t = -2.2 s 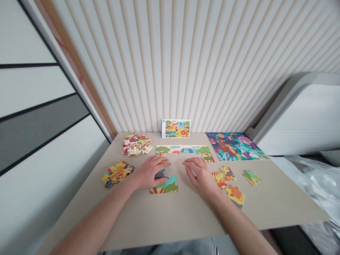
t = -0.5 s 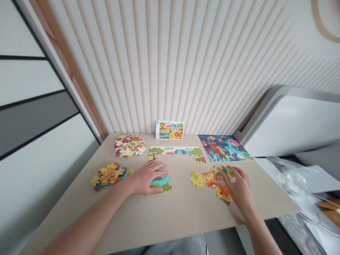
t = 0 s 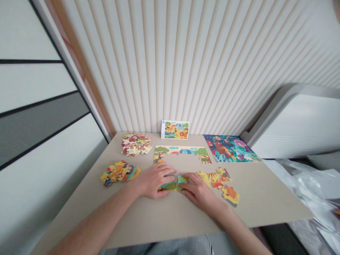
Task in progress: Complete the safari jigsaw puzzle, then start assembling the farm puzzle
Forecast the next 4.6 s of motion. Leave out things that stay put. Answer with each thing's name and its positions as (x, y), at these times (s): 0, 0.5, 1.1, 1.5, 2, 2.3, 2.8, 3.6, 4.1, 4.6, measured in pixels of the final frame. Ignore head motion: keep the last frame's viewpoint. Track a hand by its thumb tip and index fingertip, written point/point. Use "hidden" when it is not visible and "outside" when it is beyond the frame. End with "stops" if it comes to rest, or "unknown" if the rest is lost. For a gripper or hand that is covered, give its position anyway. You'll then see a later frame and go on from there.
yellow and green edge puzzle piece: (203, 177) (203, 177) (203, 179) (202, 179) (190, 180) stops
orange and yellow corner puzzle piece: (230, 194) (230, 194) (230, 194) (230, 194) (230, 194) (230, 194) (230, 194) (250, 204) (250, 204) (244, 211)
left hand: (169, 193)/(178, 180) (172, 194)/(178, 189) (176, 205)/(179, 199) (177, 205)/(178, 200) (176, 206)/(180, 199) (182, 208)/(191, 189) (182, 206)/(191, 190) (153, 207)/(161, 192) (152, 208)/(157, 193) (153, 208)/(157, 193)
right hand: (184, 191)/(179, 187) (183, 189)/(178, 186) (207, 187)/(203, 179) (207, 187)/(202, 177) (198, 187)/(192, 183) (198, 187)/(192, 185) (221, 196)/(214, 186) (243, 195)/(239, 187) (242, 196)/(244, 186) (236, 208)/(238, 192)

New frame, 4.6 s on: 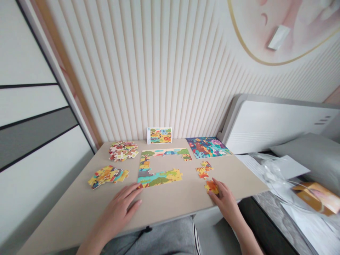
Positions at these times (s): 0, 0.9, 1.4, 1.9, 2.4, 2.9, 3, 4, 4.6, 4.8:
yellow puzzle piece with red leaves: (202, 173) (200, 171) (201, 172) (201, 172) (198, 174) (197, 174) (196, 173) (187, 172) (184, 173) (184, 174)
orange and yellow corner puzzle piece: (211, 187) (184, 186) stops
right hand: (211, 191)/(213, 179) (200, 178)/(197, 173) (200, 178)/(198, 175) (201, 178)/(201, 175) (201, 177)/(199, 174) (193, 177)/(192, 173) (193, 176)/(191, 172) (192, 178)/(185, 172) (190, 181)/(183, 179) (189, 182)/(182, 178)

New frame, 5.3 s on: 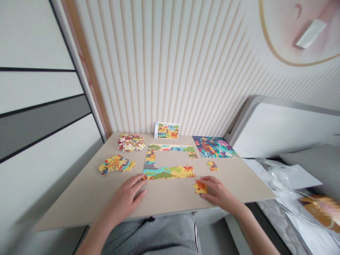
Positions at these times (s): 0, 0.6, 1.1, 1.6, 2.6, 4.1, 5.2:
orange and yellow corner puzzle piece: (201, 187) (201, 169) (199, 171) stops
yellow and brown edge puzzle piece: (212, 166) (212, 166) (212, 166) (211, 166) (196, 162) (195, 160) (193, 161)
left hand: (144, 191)/(148, 181) (144, 191)/(148, 181) (143, 191)/(148, 181) (144, 191)/(148, 180) (143, 191)/(148, 181) (142, 191)/(148, 177) (135, 169)/(139, 163)
right hand: (204, 195)/(199, 182) (202, 177)/(196, 172) (202, 178)/(195, 174) (211, 169)/(212, 162) (194, 165)/(193, 163) (196, 163)/(194, 159) (194, 165)/(194, 158)

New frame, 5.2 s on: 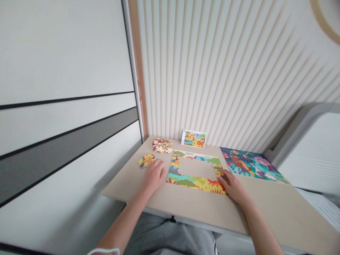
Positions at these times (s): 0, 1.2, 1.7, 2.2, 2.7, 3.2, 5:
orange animal-print puzzle piece: (154, 162) (175, 164) (180, 166) (181, 161) stops
left hand: (163, 169)/(166, 164) (173, 169)/(170, 170) (177, 172)/(177, 173) (174, 159)/(179, 159) (174, 163)/(180, 161) stops
right hand: (221, 179)/(220, 171) (217, 173)/(214, 170) (186, 166)/(184, 160) (187, 159)/(184, 157) (187, 160)/(184, 160) (187, 160)/(185, 160) (192, 163)/(190, 165)

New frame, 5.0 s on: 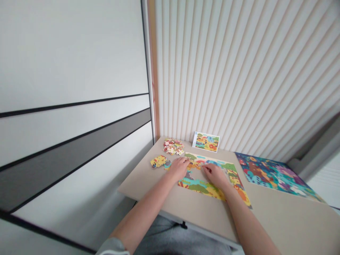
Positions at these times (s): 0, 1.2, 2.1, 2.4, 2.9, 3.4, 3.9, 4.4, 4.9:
plain yellow inner puzzle piece: hidden hidden (197, 165) (195, 164) (196, 171) (200, 167) (201, 172) (202, 172) (232, 171)
left hand: (186, 167)/(192, 164) (183, 161)/(181, 147) (193, 165)/(194, 165) (190, 161)/(191, 160) (193, 164)/(194, 163) (195, 166)/(195, 164) (195, 169)/(197, 166) (196, 169)/(197, 166) (196, 170)/(198, 169)

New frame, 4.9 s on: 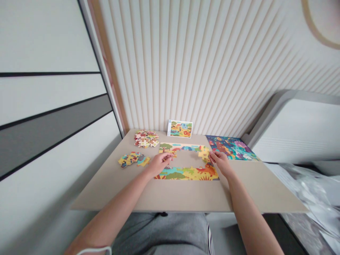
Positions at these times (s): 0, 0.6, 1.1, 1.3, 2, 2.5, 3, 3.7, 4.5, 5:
plain yellow inner puzzle piece: (204, 152) (207, 151) (208, 150) (205, 152) (196, 156) (195, 158) (192, 158) (143, 162) stops
blue and yellow inner puzzle piece: (143, 161) (143, 161) (143, 161) (143, 161) (143, 161) (143, 161) (140, 162) (135, 181) (157, 167) (163, 167)
left hand: (172, 159)/(174, 157) (163, 153)/(165, 152) (162, 153)/(163, 152) (162, 154)/(164, 152) (164, 155)/(166, 154) (167, 158)/(171, 156) (149, 168)/(153, 167) (140, 182)/(140, 168) (160, 165)/(164, 160) (164, 176)/(169, 172)
right hand: (210, 152)/(210, 158) (214, 151)/(213, 156) (214, 150)/(213, 156) (211, 152)/(210, 157) (203, 155)/(203, 161) (202, 156)/(203, 162) (198, 157)/(199, 163) (151, 158)/(154, 164) (177, 155)/(178, 160) (178, 158)/(176, 160)

